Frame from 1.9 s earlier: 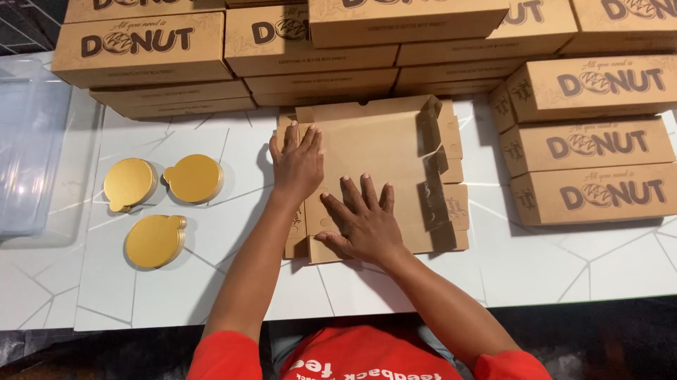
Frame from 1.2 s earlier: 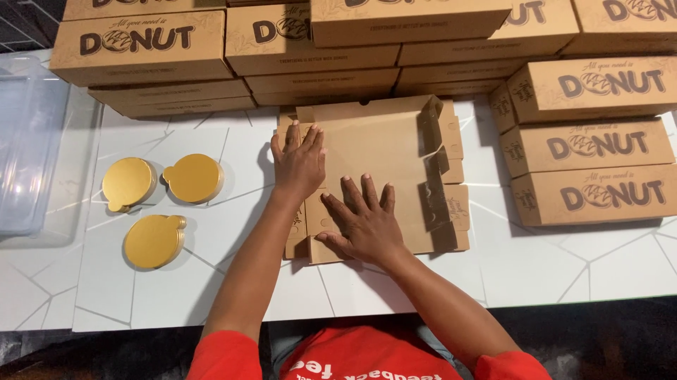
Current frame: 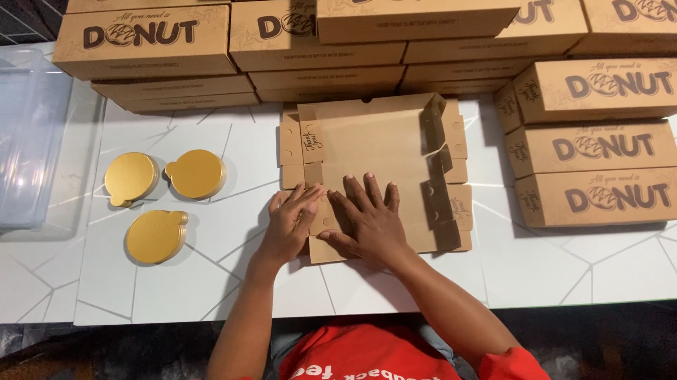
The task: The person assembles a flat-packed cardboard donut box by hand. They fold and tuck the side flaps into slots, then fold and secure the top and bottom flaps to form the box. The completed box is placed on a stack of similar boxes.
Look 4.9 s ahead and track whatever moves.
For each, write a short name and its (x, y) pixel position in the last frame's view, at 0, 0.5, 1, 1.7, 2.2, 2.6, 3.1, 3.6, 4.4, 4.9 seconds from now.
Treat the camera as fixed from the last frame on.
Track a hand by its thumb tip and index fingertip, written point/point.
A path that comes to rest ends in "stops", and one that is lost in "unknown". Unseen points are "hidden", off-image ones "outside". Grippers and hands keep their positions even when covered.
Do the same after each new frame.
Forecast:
unfolded cardboard donut box: (376, 176) (376, 176) (376, 172) (373, 161) (369, 159) stops
left hand: (317, 202)/(325, 189) (337, 245)/(330, 222) (335, 254)/(329, 228) (334, 221)/(322, 219) (335, 219)/(327, 214) (330, 222)/(325, 209) (338, 219)/(324, 217) (336, 218)/(324, 221) stops
right hand: (322, 236)/(334, 193) (354, 228)/(353, 212) (404, 256)/(408, 229) (440, 223)/(443, 220) (427, 221)/(440, 216) (427, 219)/(426, 213) (415, 216)/(430, 215) (357, 219)/(360, 217) (357, 214)/(356, 210) (361, 216)/(355, 211)

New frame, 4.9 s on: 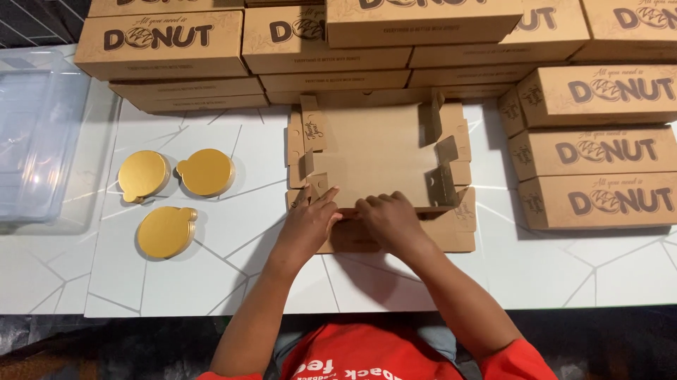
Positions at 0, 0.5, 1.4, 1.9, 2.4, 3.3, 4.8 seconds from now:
left hand: (339, 216)/(331, 218) (339, 216)/(329, 219) (340, 217)/(332, 217) (341, 219)/(332, 219) (326, 221)/(320, 196) (293, 213)/(293, 207) (286, 207)/(288, 209)
right hand: (367, 215)/(361, 211) (423, 208)/(418, 207) (385, 225)/(381, 215) (430, 219)/(423, 216) (364, 238)/(365, 227) (309, 254)/(321, 227) (313, 215)/(321, 225)

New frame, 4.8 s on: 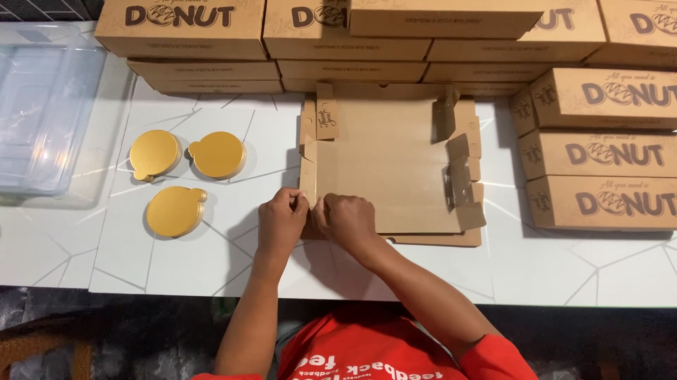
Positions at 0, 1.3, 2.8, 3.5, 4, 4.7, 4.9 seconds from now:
left hand: (298, 195)/(299, 197) (309, 196)/(314, 198) (317, 193)/(321, 199) (316, 191)/(318, 198) (316, 194)/(316, 201) (316, 198)/(315, 205) (314, 199)/(318, 205)
right hand: (325, 205)/(331, 215) (322, 187)/(328, 195) (325, 190)/(326, 195) (330, 195)/(323, 196) (331, 201)/(321, 202) (325, 196)/(321, 200) (326, 194)/(322, 198)

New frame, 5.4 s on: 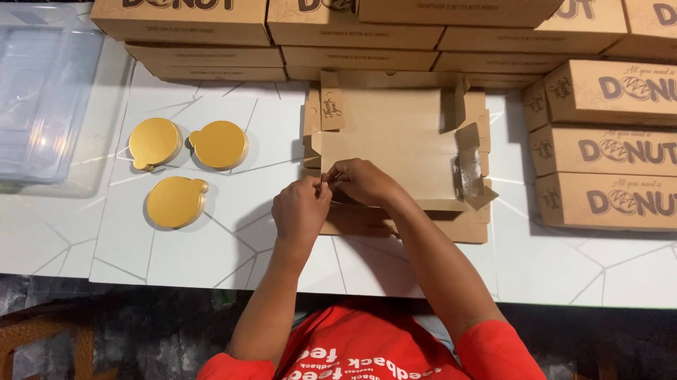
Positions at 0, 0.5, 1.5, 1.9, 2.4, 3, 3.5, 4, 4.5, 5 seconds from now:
left hand: (322, 187)/(318, 188) (324, 183)/(318, 195) (379, 219)/(376, 182) (363, 204)/(358, 191) (365, 203)/(358, 190) (397, 217)/(364, 194) (452, 196)/(457, 183) (434, 203)/(468, 184) (443, 205)/(465, 183) (442, 195)/(465, 178)
right hand: (337, 185)/(327, 181) (351, 200)/(351, 189) (393, 208)/(385, 199) (410, 204)/(406, 193) (419, 200)/(413, 196) (452, 206)/(498, 171) (454, 207)/(490, 173) (481, 218)/(501, 193) (472, 224)/(483, 192) (473, 198)/(478, 195)

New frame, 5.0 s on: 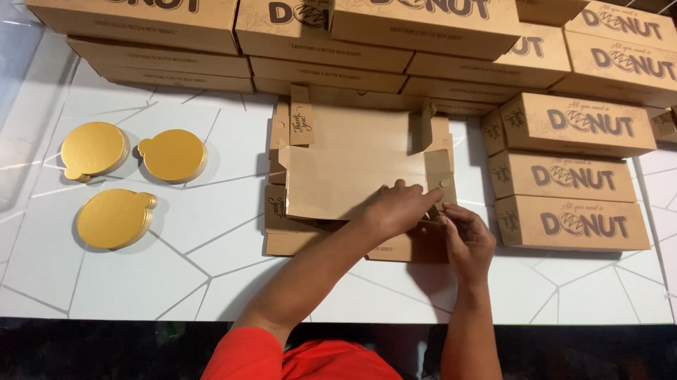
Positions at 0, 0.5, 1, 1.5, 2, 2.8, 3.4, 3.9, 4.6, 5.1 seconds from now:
left hand: (412, 214)/(434, 198) (421, 201)/(420, 203) (422, 200)/(419, 204) (422, 198)/(419, 201) (428, 198)/(426, 198) (430, 195)/(420, 194) (388, 207)/(376, 191) (319, 221)/(329, 202) (314, 217)/(330, 198) (314, 216)/(329, 199)
right hand: (443, 218)/(447, 214) (461, 204)/(458, 212) (445, 196)/(443, 209) (440, 194)/(441, 208) (439, 193)/(442, 208) (432, 203)/(441, 208) (431, 220)/(427, 203) (430, 222)/(432, 211) (427, 220)/(430, 207) (424, 218)/(428, 206)

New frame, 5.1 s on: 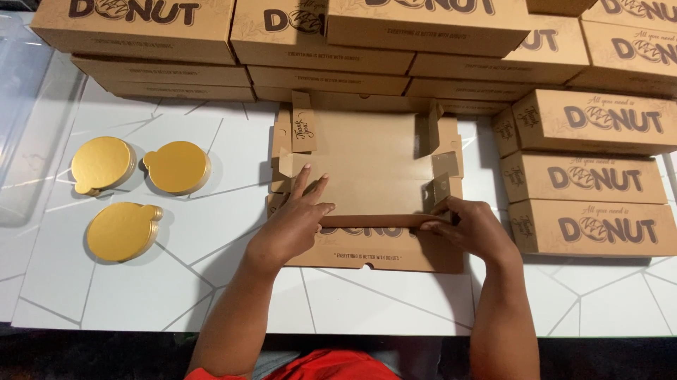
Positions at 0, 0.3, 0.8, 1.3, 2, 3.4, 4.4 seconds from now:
left hand: (314, 228)/(330, 210) (315, 230)/(328, 210) (315, 232)/(330, 210) (340, 238)/(331, 211) (432, 191)/(430, 175) (425, 192)/(436, 179) (427, 192)/(436, 172)
right hand: (428, 228)/(433, 215) (430, 229)/(434, 216) (429, 229)/(435, 217) (445, 193)/(452, 171) (443, 190)/(441, 193) (442, 187)/(439, 193) (455, 180)/(453, 172)

